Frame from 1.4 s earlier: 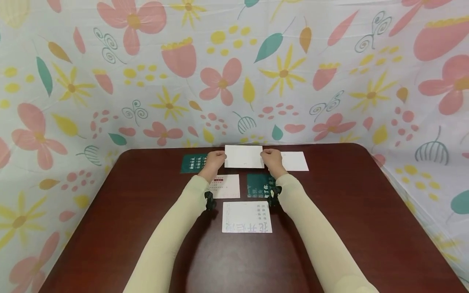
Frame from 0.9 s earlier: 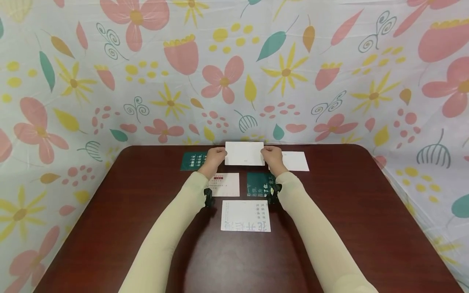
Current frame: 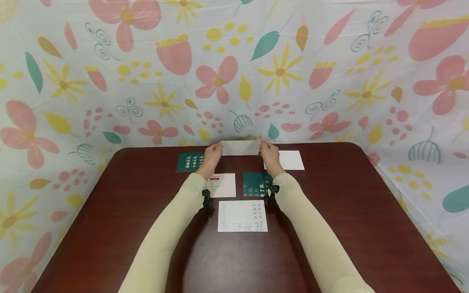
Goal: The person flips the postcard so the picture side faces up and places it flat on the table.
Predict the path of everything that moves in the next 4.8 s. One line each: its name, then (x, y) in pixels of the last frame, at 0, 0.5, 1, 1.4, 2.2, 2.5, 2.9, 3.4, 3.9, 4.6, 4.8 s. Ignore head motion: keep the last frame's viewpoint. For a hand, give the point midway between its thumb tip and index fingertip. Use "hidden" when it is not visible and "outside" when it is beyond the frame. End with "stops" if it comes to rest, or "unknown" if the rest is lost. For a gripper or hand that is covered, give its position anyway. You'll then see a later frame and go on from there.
green postcard with white back: (240, 148) (241, 151) (237, 153) (236, 157) (237, 161) stops
left hand: (229, 143) (231, 148) (229, 153) (230, 158) (232, 164) (233, 164) (233, 162) (250, 155) (272, 157) stops
right hand: (269, 141) (268, 147) (262, 153) (260, 157) (259, 161) (259, 161) (260, 159) (285, 150) (309, 156) (312, 157) (312, 159)

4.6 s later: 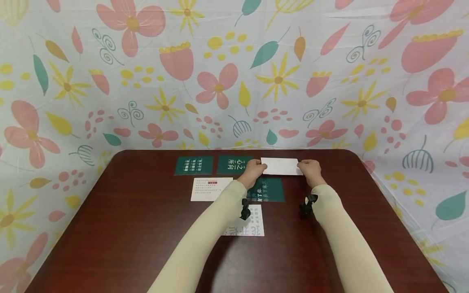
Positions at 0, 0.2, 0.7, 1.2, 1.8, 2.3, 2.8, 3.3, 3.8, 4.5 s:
white postcard with dark text: (280, 166) (280, 167) (279, 162) (276, 159) (276, 155) (277, 159) (277, 160) (279, 162) (279, 165) (278, 166)
left hand: (271, 162) (270, 162) (268, 161) (265, 159) (264, 155) (265, 157) (265, 159) (267, 161) (266, 167) (269, 165)
right hand: (309, 163) (309, 165) (305, 158) (302, 156) (304, 152) (303, 154) (305, 158) (305, 160) (305, 164) (303, 165)

